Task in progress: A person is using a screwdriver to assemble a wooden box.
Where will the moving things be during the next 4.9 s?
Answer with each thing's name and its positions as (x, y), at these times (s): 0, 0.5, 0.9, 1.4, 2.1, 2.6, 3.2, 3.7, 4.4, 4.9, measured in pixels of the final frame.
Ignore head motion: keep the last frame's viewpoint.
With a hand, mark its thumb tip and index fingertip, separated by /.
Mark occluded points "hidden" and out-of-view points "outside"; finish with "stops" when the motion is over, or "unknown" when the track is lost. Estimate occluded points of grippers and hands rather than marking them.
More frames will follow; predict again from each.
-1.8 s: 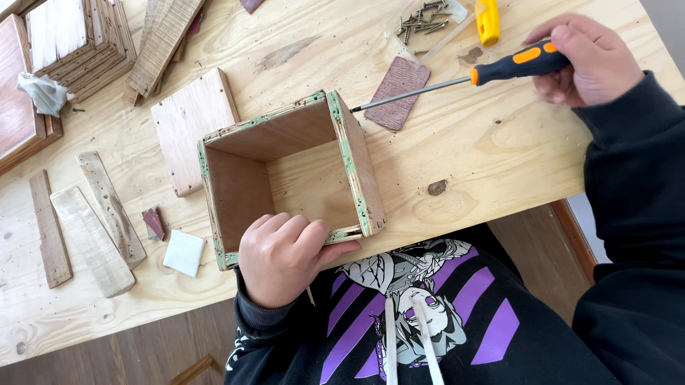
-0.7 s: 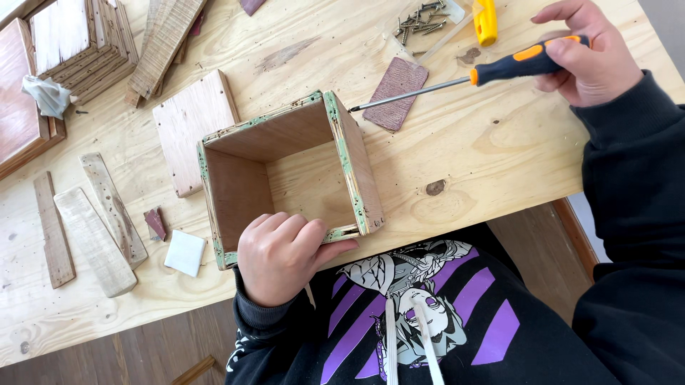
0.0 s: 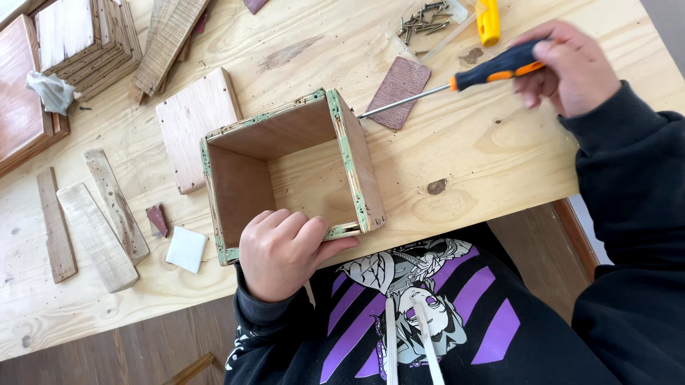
open wooden box with green edges: (291, 174) (306, 204) (308, 198) (304, 198) (288, 201) (290, 211) stops
navy and orange screwdriver: (462, 81) (547, 163) (517, 171) (512, 162) (507, 178) (520, 188) (519, 187) (525, 185) (519, 185) (518, 181)
left hand: (359, 237)/(300, 250) (341, 295)/(298, 275) (348, 286)/(302, 268) (346, 284)/(295, 271) (340, 282)/(288, 272) (326, 300)/(286, 281) (330, 301)/(287, 279) (327, 298)/(288, 280) (328, 298)/(287, 278) (334, 297)/(287, 279)
right hand: (529, 55)/(509, 53) (660, 164)/(622, 154) (629, 181)/(593, 171) (623, 165)/(590, 160) (582, 203)/(564, 175) (592, 200)/(583, 190) (618, 192)/(583, 186) (640, 201)/(587, 178) (607, 190)/(580, 184) (624, 194)/(590, 185)

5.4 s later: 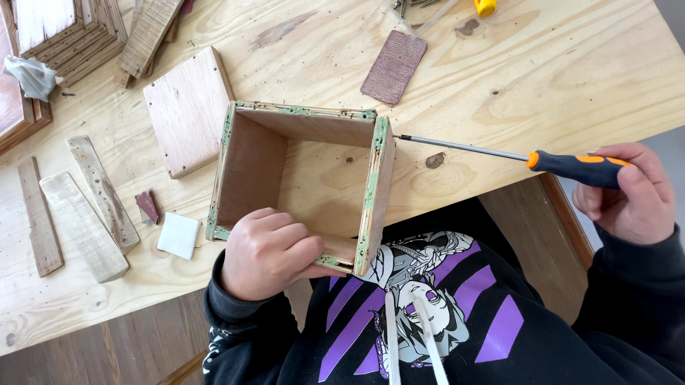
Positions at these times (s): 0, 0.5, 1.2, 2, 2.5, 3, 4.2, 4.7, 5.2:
open wooden box with green edges: (300, 184) (299, 182) (296, 183) (281, 184) (285, 184) (286, 184) (285, 184) (287, 184) (298, 177)
navy and orange screwdriver: (528, 159) (530, 157) (528, 158) (668, 130) (408, 113) (505, 104) (568, 35) (606, 20) (534, 94)
left hand: (347, 276)/(296, 256) (345, 271)/(292, 255) (346, 270)/(292, 254) (354, 259)/(304, 250) (353, 261)/(312, 247) (351, 258)/(308, 249) (351, 259)/(305, 250) (357, 262)/(298, 255) (356, 256)/(297, 251)
right hand: (630, 171)/(599, 156) (644, 167)/(599, 154) (615, 190)/(609, 148) (624, 90)/(662, 53) (390, 125)/(396, 121) (391, 124)/(400, 119) (424, 35)/(434, 29) outside unknown

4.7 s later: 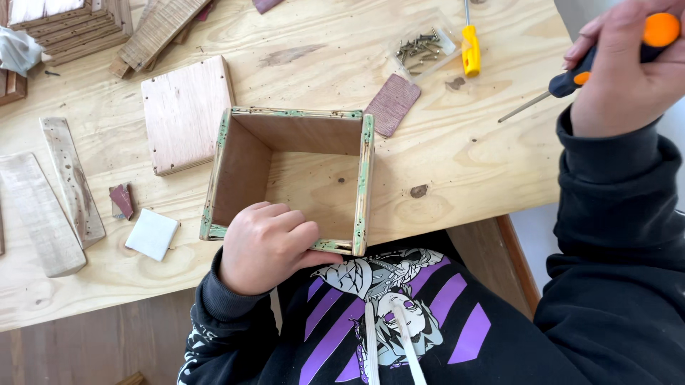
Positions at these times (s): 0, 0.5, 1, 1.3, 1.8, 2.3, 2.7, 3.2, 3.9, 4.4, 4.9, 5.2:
open wooden box with green edges: (289, 178) (301, 172) (313, 164) (311, 162) (309, 161) (314, 189) (319, 195) (311, 205) (307, 202) stops
navy and orange screwdriver: (576, 78) (514, 131) (473, 166) (472, 166) (474, 159) (486, 206) (473, 220) (476, 239) (481, 235) (486, 235) (494, 231) (495, 228)
left hand: (346, 262)/(290, 248) (347, 256)/(291, 244) (346, 249)/(299, 234) (342, 243)/(298, 231) (341, 246)/(296, 234) (336, 282)/(299, 257) (383, 289)/(317, 288) (359, 293)/(308, 296) (361, 293)/(310, 295) (361, 292)/(312, 292) (363, 289)/(317, 288) (364, 288)/(318, 285)

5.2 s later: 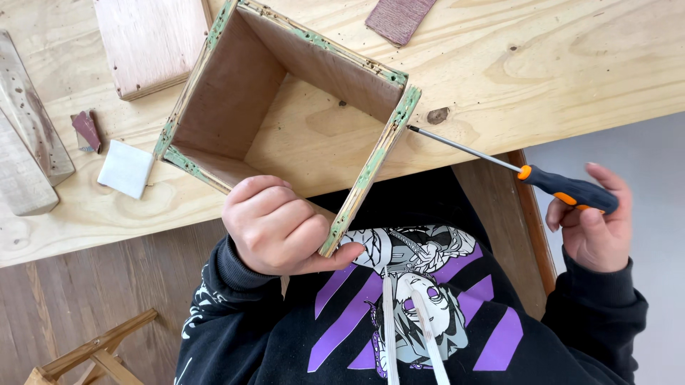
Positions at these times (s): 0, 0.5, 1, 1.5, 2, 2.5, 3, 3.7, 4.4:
open wooden box with green edges: (288, 122) (289, 120) (288, 121) (289, 121) (289, 119) (289, 121) (282, 114) (264, 98) (266, 94)
navy and orange screwdriver: (520, 171) (512, 173) (509, 170) (513, 170) (523, 159) (529, 160) (531, 152) (506, 77) (503, 60)
left hand: (362, 240)/(305, 235) (362, 238)/(305, 235) (362, 240)/(307, 235) (364, 239)/(306, 234) (365, 236)/(306, 233) (364, 236)/(306, 233) (379, 226)/(305, 229) (394, 199)/(310, 210) (353, 186)/(327, 187)
right hand: (600, 207)/(585, 173) (599, 203)/(572, 170) (583, 200)/(568, 175) (578, 203)/(574, 171) (609, 194)/(598, 167) (616, 192)/(603, 164) (632, 186)/(629, 151) (475, 93)/(473, 43) (410, 94)/(419, 79)

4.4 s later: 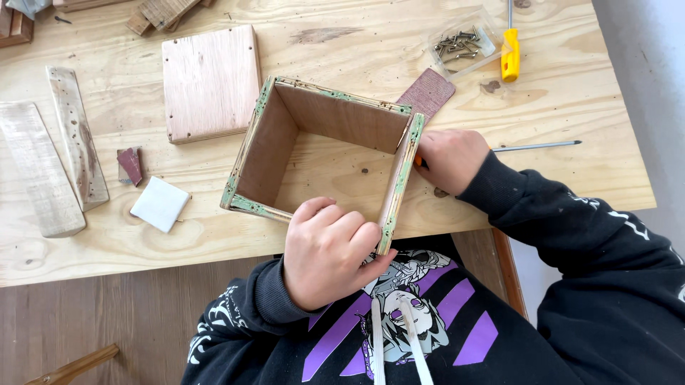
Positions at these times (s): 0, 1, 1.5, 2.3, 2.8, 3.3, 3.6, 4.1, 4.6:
open wooden box with green edges: (323, 161) (330, 161) (329, 154) (333, 137) (334, 135) (330, 133) (330, 134) (338, 132) (338, 130)
navy and orange screwdriver: (499, 150) (562, 62) (515, 78) (508, 224) (503, 218) (497, 218) (492, 219) (486, 221) (492, 232)
left hand: (385, 243)/(364, 242) (398, 245)/(356, 252) (408, 233)/(365, 233) (407, 215)/(361, 212) (407, 212)/(362, 209) (405, 210)/(361, 207) (403, 210)/(361, 207) (403, 211)/(356, 210) (398, 213)/(350, 210)
right hand: (421, 165)/(430, 155) (470, 49)/(483, 45) (496, 66)/(521, 69) (608, 218)/(582, 213) (599, 211)/(572, 206) (587, 204)/(540, 199) (566, 206)/(532, 198) (551, 210)/(521, 206) (537, 251)/(524, 214)

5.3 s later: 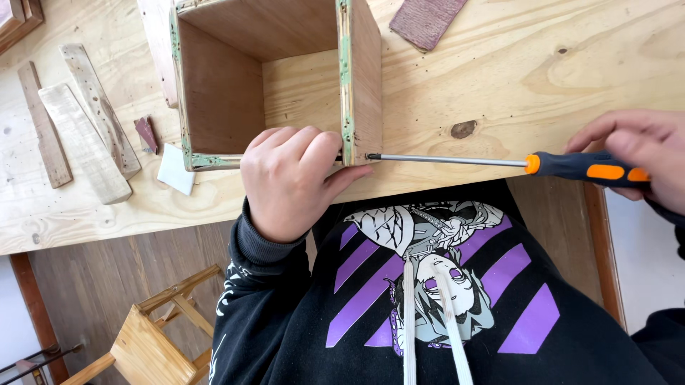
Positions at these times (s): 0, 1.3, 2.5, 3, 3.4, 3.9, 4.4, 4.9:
right hand: (599, 146)/(575, 144) (607, 161)/(572, 166) (607, 137)/(572, 160) (622, 151)/(558, 154) (597, 184)/(564, 157) (594, 179)/(568, 154) (596, 142)/(572, 152) (610, 122)/(562, 154)

